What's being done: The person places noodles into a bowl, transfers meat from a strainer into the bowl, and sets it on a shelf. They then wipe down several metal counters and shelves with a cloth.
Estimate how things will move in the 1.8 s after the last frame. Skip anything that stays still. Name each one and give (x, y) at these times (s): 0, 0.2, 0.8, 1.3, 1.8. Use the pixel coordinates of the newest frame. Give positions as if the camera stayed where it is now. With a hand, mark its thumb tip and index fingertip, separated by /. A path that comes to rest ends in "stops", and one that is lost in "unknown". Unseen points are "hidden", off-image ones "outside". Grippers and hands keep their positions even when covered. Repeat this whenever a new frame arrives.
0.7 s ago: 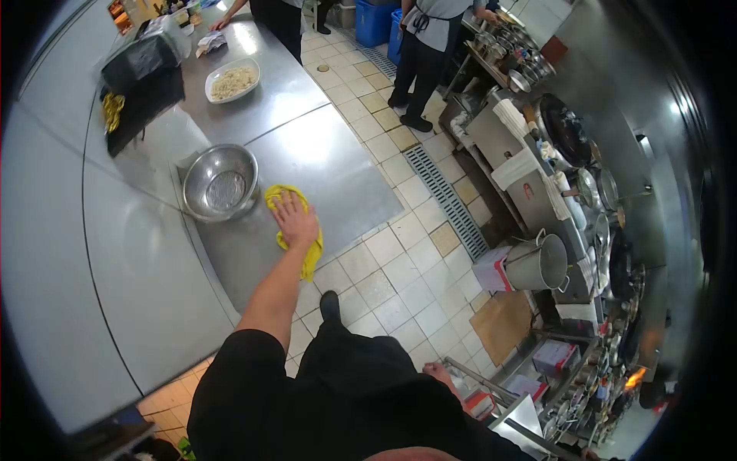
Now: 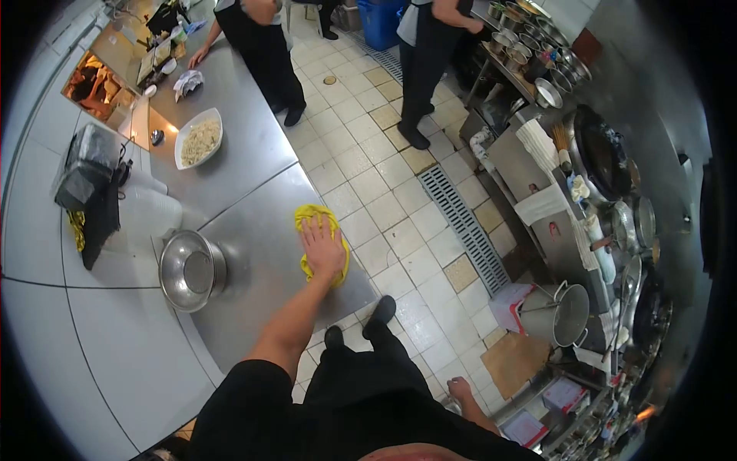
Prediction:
yellow cleaning cloth: (321, 242) (307, 214) (348, 330) outside outside
left hand: (332, 228)/(315, 214) (328, 196)/(316, 183) (355, 351)/(361, 341) (328, 443)/(334, 428) outside
right hand: (443, 385)/(448, 382) (441, 378)/(439, 378) (369, 444)/(372, 441) outside outside

